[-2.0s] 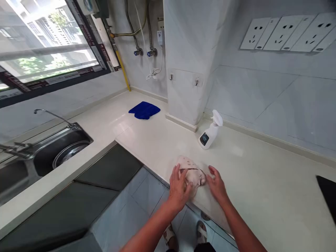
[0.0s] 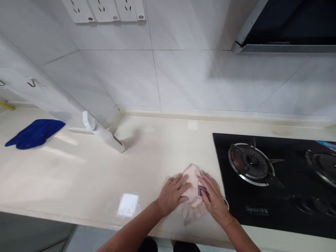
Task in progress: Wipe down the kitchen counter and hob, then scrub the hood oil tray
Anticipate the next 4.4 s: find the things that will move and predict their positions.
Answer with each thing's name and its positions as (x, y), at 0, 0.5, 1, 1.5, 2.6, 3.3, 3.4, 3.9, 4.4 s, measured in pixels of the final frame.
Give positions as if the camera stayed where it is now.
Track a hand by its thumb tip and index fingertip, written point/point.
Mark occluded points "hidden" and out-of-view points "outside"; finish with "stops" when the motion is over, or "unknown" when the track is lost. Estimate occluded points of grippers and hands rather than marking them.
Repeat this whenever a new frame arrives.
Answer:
pale pink cleaning cloth: (194, 192) (189, 194) (198, 182) (161, 145) (148, 149) (192, 185) (176, 193) (194, 203) (161, 228)
left hand: (189, 204)/(191, 185) (161, 190)/(165, 183) (156, 181)/(160, 169) (153, 179)/(156, 168) (121, 199)/(119, 183) (124, 197)/(123, 183) (122, 196)/(123, 183) (120, 195)/(122, 182) (116, 195)/(123, 185)
right hand: (204, 193)/(196, 181) (207, 190)/(201, 187) (195, 179)/(197, 169) (169, 144)/(172, 139) (141, 153)/(144, 143) (187, 185)/(190, 173) (168, 196)/(172, 181) (192, 213)/(193, 201) (164, 243)/(157, 234)

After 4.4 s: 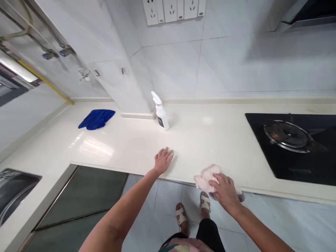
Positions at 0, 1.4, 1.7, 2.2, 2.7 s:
pale pink cleaning cloth: (210, 179) outside outside (284, 109) (287, 107)
left hand: (171, 155)/(171, 151) (212, 158)/(208, 149) (223, 157)/(220, 146) (219, 157)/(220, 146) (217, 159)/(217, 147)
right hand: (215, 189)/(207, 183) (330, 181)/(333, 168) (282, 166)/(278, 156) (246, 123)/(244, 117) (247, 124)/(244, 118)

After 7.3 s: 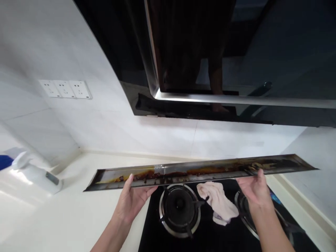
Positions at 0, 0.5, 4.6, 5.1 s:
long metal oil tray: (200, 172) (112, 227) hidden hidden
left hand: (135, 172)/(148, 168) outside/(71, 228) unknown
right hand: (259, 166)/(244, 160) (195, 181)/(187, 180) unknown

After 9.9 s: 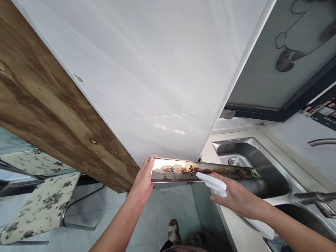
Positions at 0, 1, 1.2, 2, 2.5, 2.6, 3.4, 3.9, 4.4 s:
white spray bottle: (236, 202) (244, 204) (230, 201) (229, 207) (245, 210) (246, 209) (274, 216) (265, 210) (250, 207)
long metal oil tray: (205, 172) (199, 171) (199, 171) (197, 174) (194, 173) stops
left hand: (154, 158)/(159, 156) (151, 159)/(152, 158) (151, 159)/(152, 158) (141, 166)/(144, 163) stops
right hand: (212, 197)/(201, 180) (224, 198)/(218, 186) (214, 197)/(208, 184) (213, 199)/(207, 185) (225, 194)/(220, 182) (225, 190)/(221, 180) (277, 207)/(267, 194) (257, 195)/(253, 191) (228, 189)/(226, 187)

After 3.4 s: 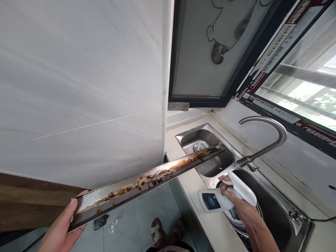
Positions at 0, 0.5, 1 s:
white spray bottle: (223, 197) (217, 194) (208, 194)
right hand: (224, 189)/(218, 178) (210, 184)/(208, 179) (190, 184)/(188, 181)

